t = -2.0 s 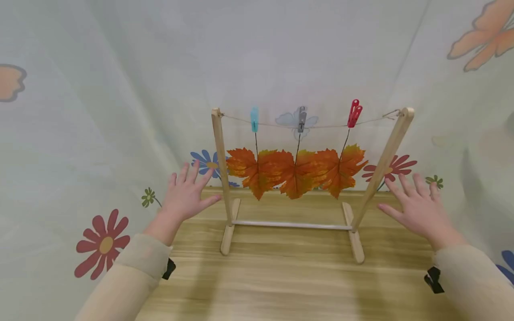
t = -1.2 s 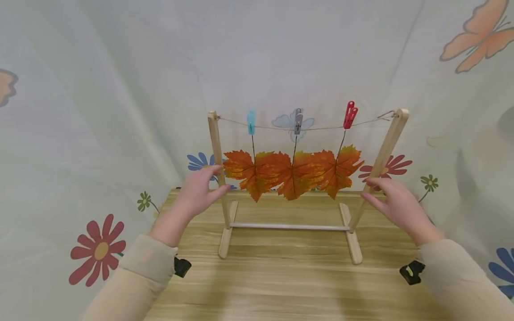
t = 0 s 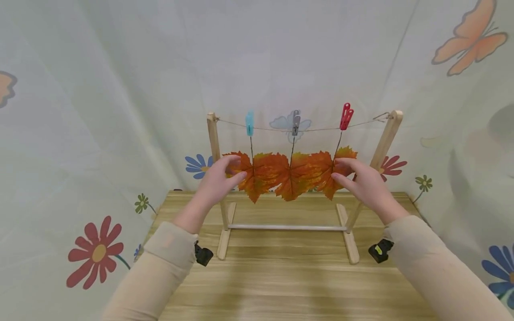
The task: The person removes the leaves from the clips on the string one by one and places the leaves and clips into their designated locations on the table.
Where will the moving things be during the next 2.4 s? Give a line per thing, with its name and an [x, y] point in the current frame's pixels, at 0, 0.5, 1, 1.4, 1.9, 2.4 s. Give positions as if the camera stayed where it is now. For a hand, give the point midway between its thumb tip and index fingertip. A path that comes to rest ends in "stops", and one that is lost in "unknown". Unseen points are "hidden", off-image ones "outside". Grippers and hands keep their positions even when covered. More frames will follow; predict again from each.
left hand: [241, 165] [243, 158] [244, 151] [246, 145] [250, 148] [252, 149]
right hand: [327, 168] [320, 156] [310, 143] [304, 137] [297, 123] [284, 120]

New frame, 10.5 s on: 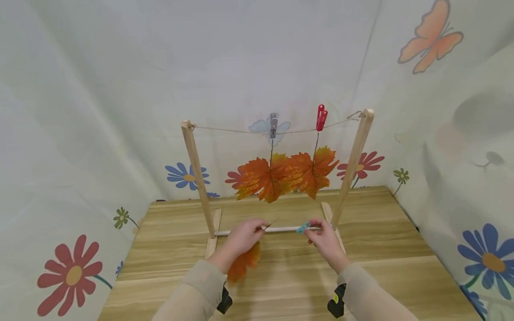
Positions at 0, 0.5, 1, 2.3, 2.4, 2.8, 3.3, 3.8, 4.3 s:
orange maple leaf: [245, 259] [249, 258] [257, 255] [245, 259] [245, 263] [244, 267] [240, 265] [230, 262] [228, 261]
light blue clothespin: [304, 228] [306, 228] [310, 227] [315, 231] [316, 233] [318, 238] [317, 243] [317, 248] [315, 253]
left hand: [263, 227] [266, 224] [274, 223] [259, 228] [259, 230] [259, 237] [258, 243] [258, 249] [259, 251]
right hand: [300, 224] [303, 224] [307, 223] [311, 228] [312, 229] [314, 234] [313, 240] [313, 243] [314, 250]

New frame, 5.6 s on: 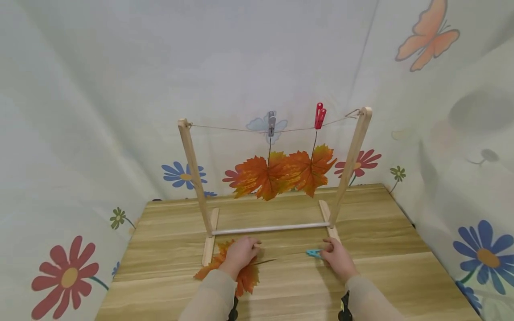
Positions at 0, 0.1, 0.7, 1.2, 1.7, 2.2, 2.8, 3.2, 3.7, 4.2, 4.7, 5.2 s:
left hand: [257, 245] [257, 238] [260, 221] [264, 209] [266, 198] [266, 190] [266, 176] [266, 169] [266, 161] [266, 154] [266, 148] [268, 149]
right hand: [315, 243] [315, 239] [310, 222] [309, 211] [306, 198] [302, 189] [306, 173] [303, 165] [295, 153] [283, 138] [278, 128] [274, 126]

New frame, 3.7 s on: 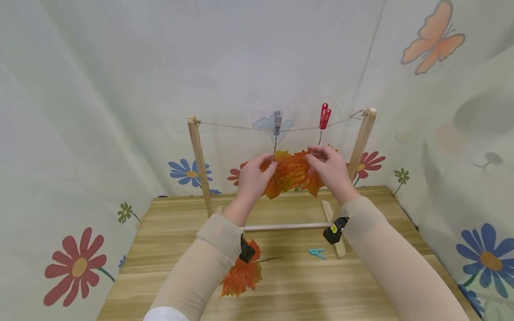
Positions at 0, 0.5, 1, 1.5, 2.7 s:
orange maple leaf: [274, 174] [274, 174] [276, 173] [277, 174] [262, 176]
left hand: [271, 159] [272, 153] stops
right hand: [300, 152] [288, 137] [284, 127] [280, 125] [272, 119]

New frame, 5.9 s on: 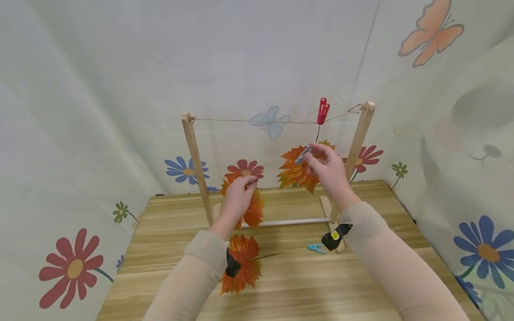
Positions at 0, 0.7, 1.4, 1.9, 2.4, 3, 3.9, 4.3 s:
orange maple leaf: [243, 200] [239, 217] [232, 228] [230, 238] [230, 249] [229, 257] stops
gray clothespin: [304, 155] [311, 182] [314, 206] [316, 219] [317, 232] [318, 246] [320, 255] [319, 258]
left hand: [253, 180] [251, 195] [254, 211] [256, 223] [256, 232] [258, 241] [258, 250] [257, 252]
right hand: [300, 150] [306, 175] [310, 201] [312, 214] [314, 227] [315, 241] [317, 249] [319, 255]

